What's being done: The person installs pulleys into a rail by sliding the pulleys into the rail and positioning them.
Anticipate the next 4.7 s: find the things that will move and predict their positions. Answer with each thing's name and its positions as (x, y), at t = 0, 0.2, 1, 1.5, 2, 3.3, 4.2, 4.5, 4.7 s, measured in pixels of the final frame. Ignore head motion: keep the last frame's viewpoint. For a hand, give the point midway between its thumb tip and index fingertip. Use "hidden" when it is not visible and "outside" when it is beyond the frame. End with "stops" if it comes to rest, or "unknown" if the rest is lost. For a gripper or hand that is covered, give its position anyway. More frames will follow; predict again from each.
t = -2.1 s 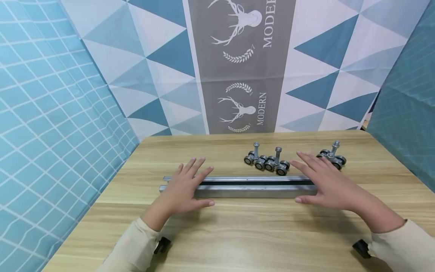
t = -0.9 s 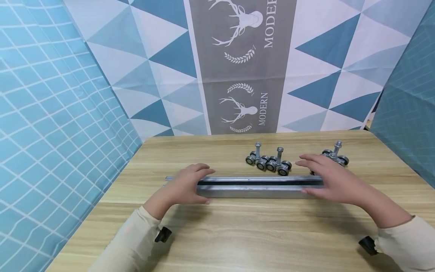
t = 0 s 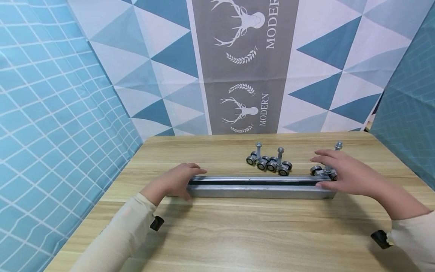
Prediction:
four-wheel metal pulley with bolt: (324, 172) (324, 172) (324, 172) (327, 171) (333, 173) (350, 185) (345, 187) (340, 186) (337, 186)
left hand: (194, 188) (192, 187) (185, 187) stops
right hand: (313, 175) (318, 172) (326, 161) (327, 161) (333, 164) (351, 175) (344, 178) (340, 178) (336, 178)

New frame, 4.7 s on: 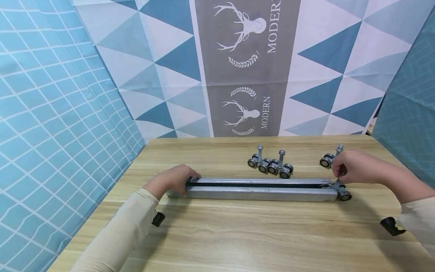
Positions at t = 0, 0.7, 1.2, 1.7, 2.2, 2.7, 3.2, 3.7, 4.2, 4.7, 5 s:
four-wheel metal pulley with bolt: (337, 188) (328, 186) (319, 185) (309, 185) (301, 185) (291, 184) (282, 185) (272, 184) (267, 184) (260, 184) (257, 184)
right hand: (337, 181) (327, 179) (318, 180) (308, 180) (298, 180) (289, 180) (280, 180) (269, 179) (263, 179) (256, 179) (254, 179)

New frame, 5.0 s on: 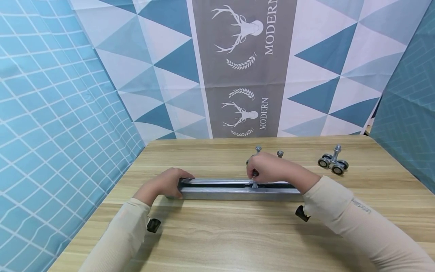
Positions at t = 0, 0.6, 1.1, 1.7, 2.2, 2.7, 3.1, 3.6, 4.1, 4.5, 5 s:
four-wheel metal pulley with bolt: (255, 184) (247, 185) (241, 185) (235, 185) (229, 185) (223, 185) (219, 185) (211, 185) (203, 185) (196, 185) (188, 185)
left hand: (182, 190) (174, 188) (170, 187) stops
right hand: (252, 180) (243, 179) (236, 180) (229, 180) (222, 180) (216, 180) (212, 180) (206, 178) (194, 179) (186, 179) (175, 180)

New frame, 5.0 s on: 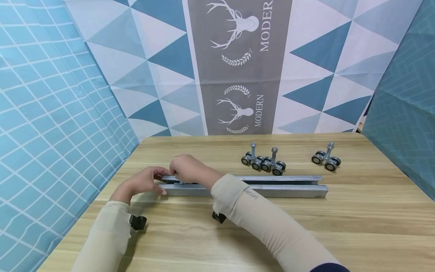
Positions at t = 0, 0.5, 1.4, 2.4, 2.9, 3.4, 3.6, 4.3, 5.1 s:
four-wheel metal pulley with bolt: (182, 182) (176, 182) (172, 179) (175, 178) stops
left hand: (164, 185) (164, 186) (164, 186) (173, 183) (173, 183) (174, 185) stops
right hand: (170, 176) (166, 176) (162, 176) (202, 179) (223, 179) (248, 169) (256, 165) (268, 161) (268, 152)

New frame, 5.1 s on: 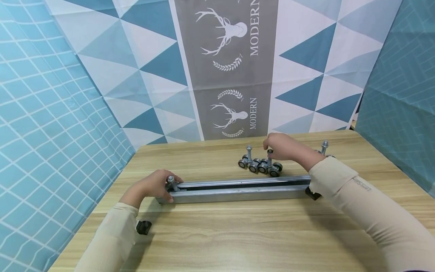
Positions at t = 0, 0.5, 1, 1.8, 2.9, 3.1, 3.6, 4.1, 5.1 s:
four-wheel metal pulley with bolt: (270, 165) (270, 166) (273, 166) (287, 162) (318, 165) (325, 167) (340, 174) (340, 181) (333, 184)
right hand: (264, 154) (269, 152) (272, 154) (286, 150) (316, 149) (324, 151) (338, 159) (338, 165) (331, 171)

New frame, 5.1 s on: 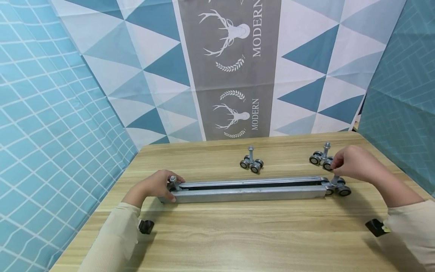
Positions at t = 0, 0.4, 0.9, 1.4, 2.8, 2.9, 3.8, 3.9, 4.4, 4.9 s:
four-wheel metal pulley with bolt: (335, 185) (331, 185) (325, 185) (319, 183) (304, 182) (302, 182) (289, 183) (287, 183) (279, 184) (274, 184)
right hand: (333, 172) (328, 173) (321, 174) (315, 175) (299, 175) (298, 175) (285, 176) (283, 176) (275, 176) (269, 177)

